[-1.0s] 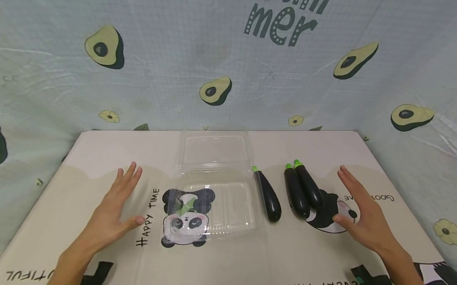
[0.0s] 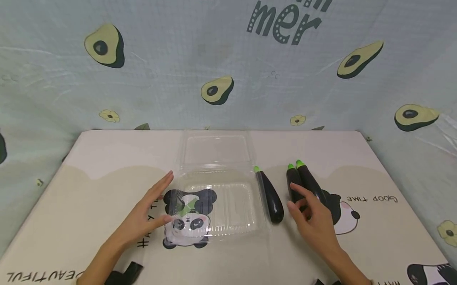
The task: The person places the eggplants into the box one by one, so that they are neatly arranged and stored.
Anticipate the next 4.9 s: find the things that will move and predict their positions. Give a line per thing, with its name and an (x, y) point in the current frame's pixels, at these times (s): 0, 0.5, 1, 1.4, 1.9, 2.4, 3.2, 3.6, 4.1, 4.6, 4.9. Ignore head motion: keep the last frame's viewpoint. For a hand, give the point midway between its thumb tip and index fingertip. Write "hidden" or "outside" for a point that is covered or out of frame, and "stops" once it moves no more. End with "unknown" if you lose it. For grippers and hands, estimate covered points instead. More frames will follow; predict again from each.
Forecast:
dark purple eggplant: (271, 196) (271, 196) (268, 195) (267, 195) (268, 194) (268, 194) (281, 185) (291, 170) (282, 156) (268, 152) (257, 153)
right hand: (286, 196) (275, 200) (270, 205) (268, 204) (267, 205) (272, 203) (283, 197) (296, 183) (291, 173) (280, 166) (272, 166)

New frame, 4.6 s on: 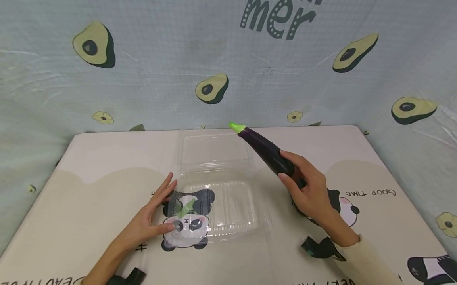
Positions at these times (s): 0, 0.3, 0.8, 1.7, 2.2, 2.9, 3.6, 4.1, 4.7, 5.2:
dark purple eggplant: (265, 150) (254, 151) (235, 162) (223, 181) (222, 186) stops
right hand: (278, 164) (270, 164) (251, 171) (236, 187) (231, 191) (228, 190) (227, 187) (228, 188) (229, 187) (231, 184)

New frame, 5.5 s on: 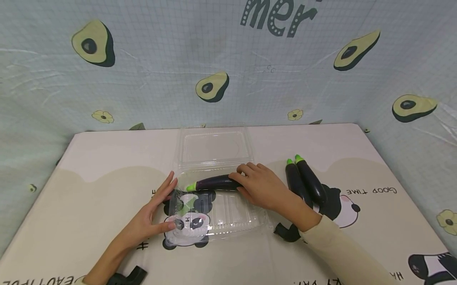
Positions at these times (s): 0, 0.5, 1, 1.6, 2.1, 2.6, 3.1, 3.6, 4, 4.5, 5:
right hand: (232, 183) (234, 180) (241, 175) (269, 171) (303, 170) (323, 181) (330, 185) (328, 186) (325, 190) (321, 190) (318, 190)

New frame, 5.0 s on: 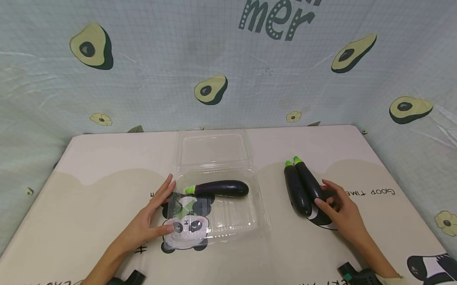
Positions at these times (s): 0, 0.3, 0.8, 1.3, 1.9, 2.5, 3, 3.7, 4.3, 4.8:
dark purple eggplant: (310, 182) (310, 182) (310, 182) (311, 179) (313, 175) (305, 164) (282, 167) (244, 184) (226, 198) (223, 201)
right hand: (316, 192) (316, 192) (317, 193) (319, 191) (322, 189) (316, 180) (296, 180) (260, 192) (242, 201) (237, 204)

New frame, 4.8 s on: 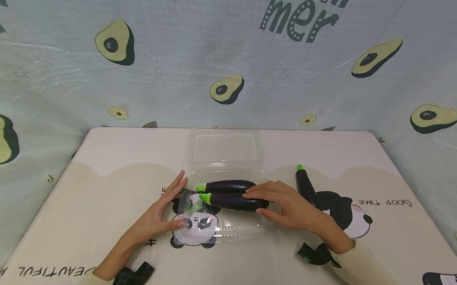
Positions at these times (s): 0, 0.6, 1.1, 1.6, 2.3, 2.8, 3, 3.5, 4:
right hand: (248, 204) (239, 206) (237, 205) (238, 205) (238, 203) (239, 203) (239, 202) (240, 201) (253, 194)

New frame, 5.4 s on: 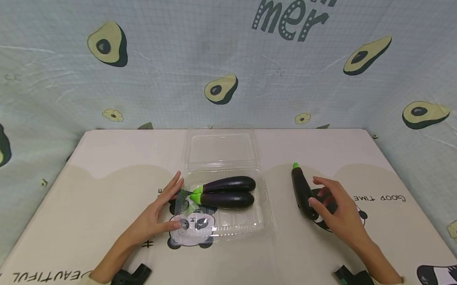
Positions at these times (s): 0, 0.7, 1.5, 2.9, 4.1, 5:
dark purple eggplant: (303, 192) (303, 192) (305, 191) (305, 189) (300, 175) (269, 177)
right hand: (309, 191) (311, 194) (306, 197) (306, 197) (305, 185) (278, 187)

